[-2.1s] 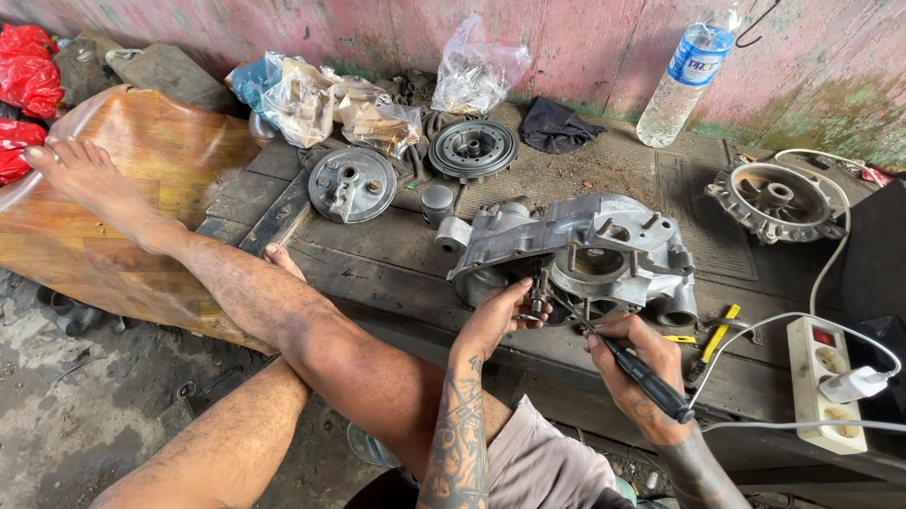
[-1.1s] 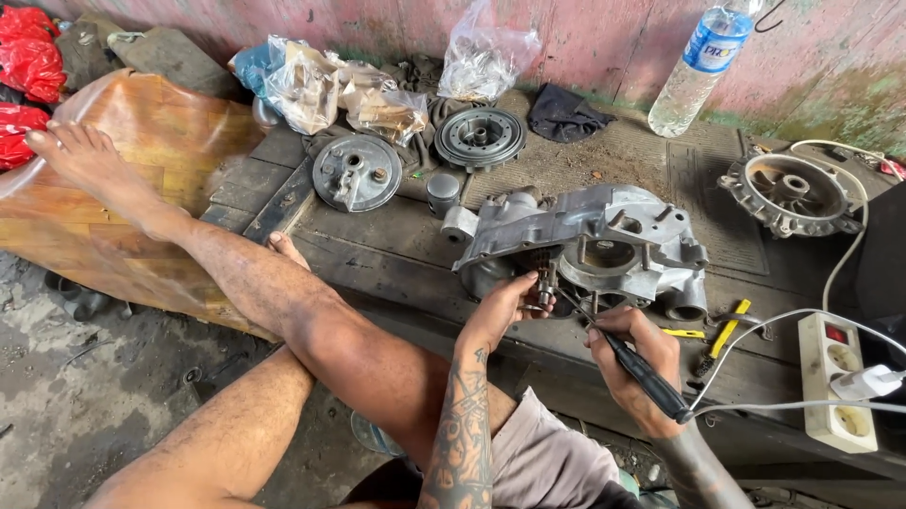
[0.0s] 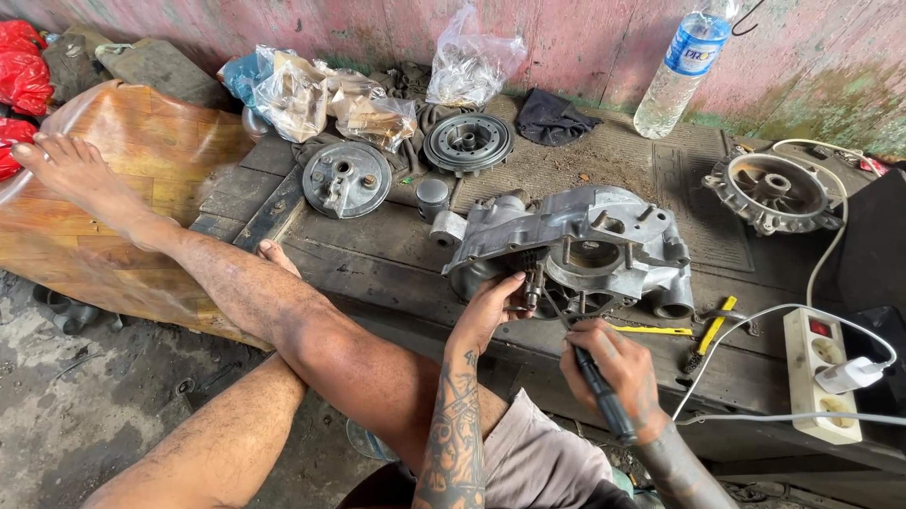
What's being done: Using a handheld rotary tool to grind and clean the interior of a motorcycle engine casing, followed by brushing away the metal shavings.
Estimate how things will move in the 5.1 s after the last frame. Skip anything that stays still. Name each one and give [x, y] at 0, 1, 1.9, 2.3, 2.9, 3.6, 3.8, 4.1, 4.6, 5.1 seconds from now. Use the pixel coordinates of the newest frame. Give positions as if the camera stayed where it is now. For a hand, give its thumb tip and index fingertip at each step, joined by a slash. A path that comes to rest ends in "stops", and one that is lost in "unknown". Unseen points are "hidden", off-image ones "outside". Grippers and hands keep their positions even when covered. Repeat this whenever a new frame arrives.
black handheld rotary tool: [597, 385] [596, 375] [609, 374] [632, 375] [654, 376] [642, 374] [662, 367] [696, 381] [811, 326] [713, 312]
left hand: [519, 277]/[532, 288] [520, 271]/[536, 283] [524, 273]/[533, 285] [520, 273]/[530, 283] [496, 269]/[509, 263] [492, 273]/[504, 272] [496, 275]/[510, 272] [498, 271]/[507, 267] [503, 272]/[509, 265] [494, 268]/[508, 273]
right hand: [567, 349]/[573, 344] [561, 340]/[568, 330] [569, 337]/[576, 328] [583, 337]/[592, 329] [594, 340]/[604, 334] [602, 336]/[610, 328] [612, 332]/[623, 332] [619, 357]/[627, 360] [780, 305]/[789, 321] [713, 310]/[734, 311]

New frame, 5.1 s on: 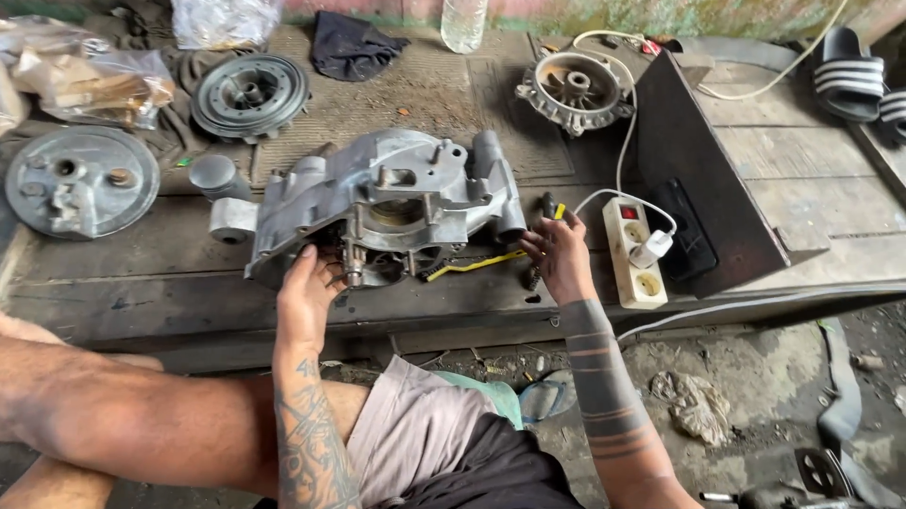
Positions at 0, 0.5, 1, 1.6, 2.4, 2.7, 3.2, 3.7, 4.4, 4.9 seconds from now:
black handheld rotary tool: [548, 219] [526, 205] [526, 205] [526, 205] [526, 205] [526, 205] [526, 205] [526, 205] hidden hidden
yellow-handled brush: [481, 263] [481, 263] [481, 263] [483, 256] [487, 243] [464, 256] [491, 248] [517, 222] [487, 245] [462, 234]
grey metal engine casing: [379, 202] [378, 207] [372, 212] [372, 212] [385, 205] [382, 206] [367, 225] [295, 320] [399, 212] [399, 202]
left hand: [310, 247]/[329, 247] [298, 262]/[317, 262] [149, 372]/[165, 358] [252, 270]/[240, 252] [291, 257]/[275, 234] [289, 271]/[270, 242] [286, 276]/[267, 250] [189, 330]/[201, 311] [327, 256]/[303, 223] [289, 259]/[281, 232]
right hand: [545, 219]/[566, 212] [509, 237]/[522, 213] [518, 265]/[508, 250] [506, 258]/[500, 248] [515, 260]/[513, 245] [493, 271]/[490, 259] [522, 246]/[518, 229] [537, 222]/[538, 205] [513, 251]/[507, 229] [491, 242]/[489, 233]

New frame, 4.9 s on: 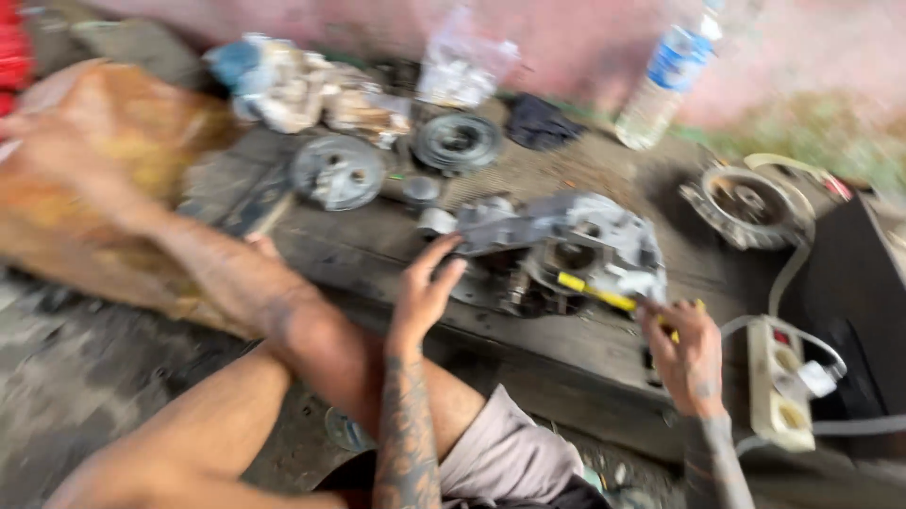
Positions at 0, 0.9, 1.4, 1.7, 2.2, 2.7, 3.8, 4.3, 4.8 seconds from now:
yellow-handled brush: [612, 298] [642, 301] [627, 299] [590, 295] [627, 306] [598, 303] [647, 294] [637, 322] [657, 322]
grey metal engine casing: [559, 252] [559, 252] [559, 252] [559, 252] [559, 252] [559, 252] [538, 255] stops
left hand: [462, 264]/[463, 242] [479, 270]/[477, 229] [323, 197]/[297, 131] [324, 181]/[298, 135] [405, 174]/[401, 144] [463, 234]/[462, 197] [470, 274]/[475, 229] [470, 258]/[479, 236] [465, 278]/[476, 236]
right hand: [639, 315]/[638, 307] [675, 320]/[679, 305] [660, 323]/[660, 302] [485, 384]/[482, 368] [653, 317]/[657, 306] [626, 314]/[633, 299] [675, 300]/[682, 292] [656, 331]/[673, 327] [676, 330]/[687, 334]

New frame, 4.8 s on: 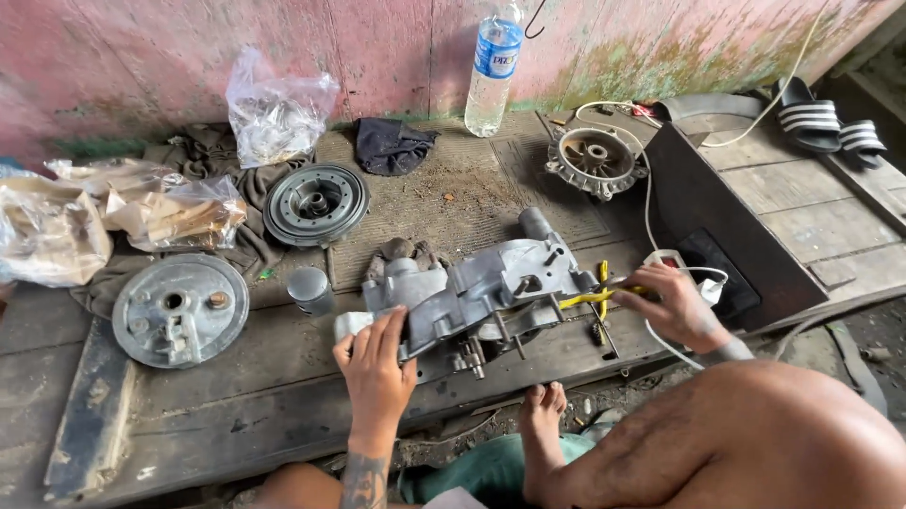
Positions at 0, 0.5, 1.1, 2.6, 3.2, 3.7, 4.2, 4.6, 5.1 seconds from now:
yellow-handled brush: [595, 297] [612, 285] [628, 272] [557, 288] [537, 304] [553, 272] [519, 306] [566, 276] [624, 214]
left hand: [409, 353]/[402, 308] [406, 354]/[400, 310] [410, 355]/[403, 318] [457, 297]/[431, 243] [460, 305]/[430, 244] [450, 301]/[427, 243] [444, 303]/[430, 246] [443, 302]/[431, 248] [443, 309]/[427, 254]
right hand: [616, 298]/[620, 293] [628, 286]/[635, 278] [640, 280]/[654, 267] [579, 285]/[587, 274] [558, 304]/[558, 293] [584, 282]/[578, 274] [550, 309]/[540, 303] [595, 290]/[585, 276] [645, 234]/[645, 219]

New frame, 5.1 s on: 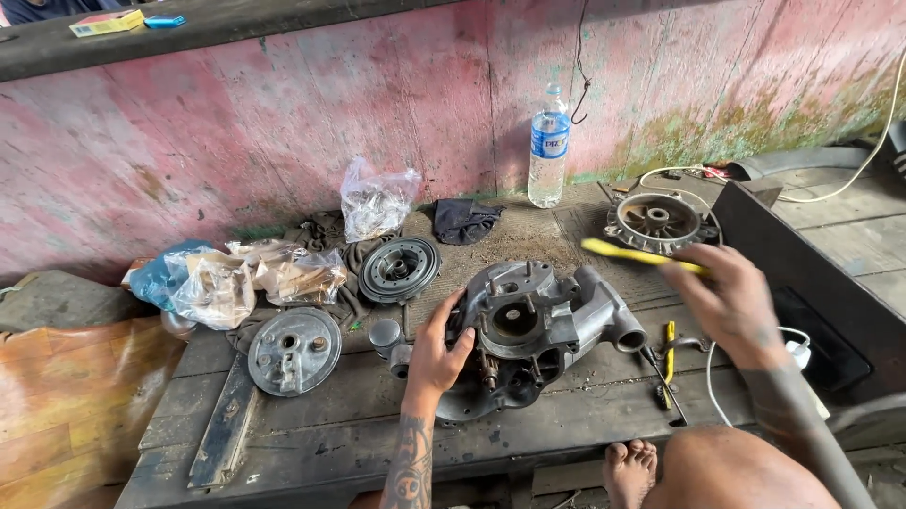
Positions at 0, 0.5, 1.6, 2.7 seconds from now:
yellow-handled brush: [644, 256] [614, 213] [516, 257] [663, 358]
right hand: [665, 273]/[668, 261] [633, 212]/[636, 197] [540, 229]/[537, 224] [698, 384]/[678, 359]

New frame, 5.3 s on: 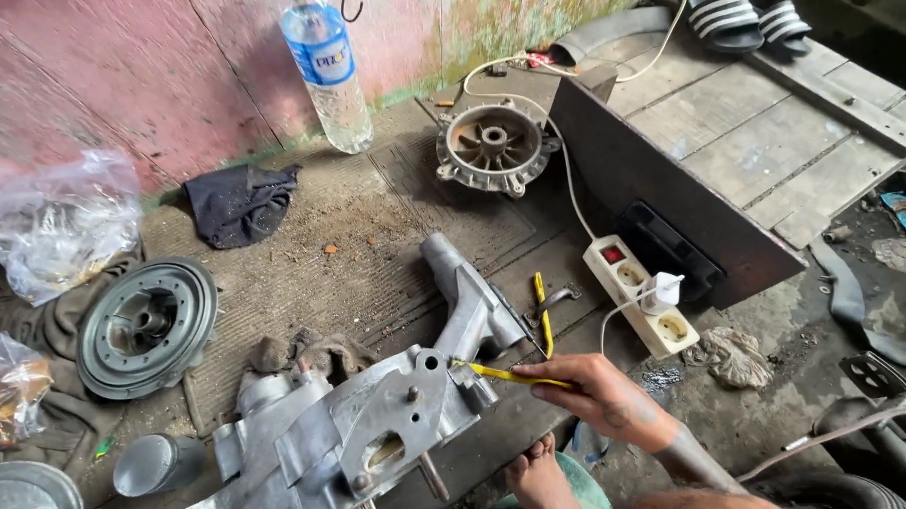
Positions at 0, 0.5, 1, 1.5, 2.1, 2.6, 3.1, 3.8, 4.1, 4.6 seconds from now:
yellow-handled brush: [510, 376] [521, 389] [539, 372] [525, 338] [507, 349] [506, 342] [504, 332] [493, 395] [509, 415] [515, 422]
grey metal engine casing: [361, 431] [370, 448] [378, 404] [364, 406] [374, 407] [366, 412] [371, 420] [366, 424] [362, 427] [358, 417]
left hand: [527, 448]/[530, 445] [534, 444]/[539, 432] outside outside outside outside outside outside stops
right hand: [538, 389]/[514, 363] [536, 398]/[510, 379] [545, 382]/[524, 361] [544, 357]/[524, 337] [529, 361]/[510, 342] [521, 348]/[504, 332] [516, 351]/[499, 336] [505, 415]/[486, 396] [534, 419]/[510, 410] [540, 427]/[511, 423]

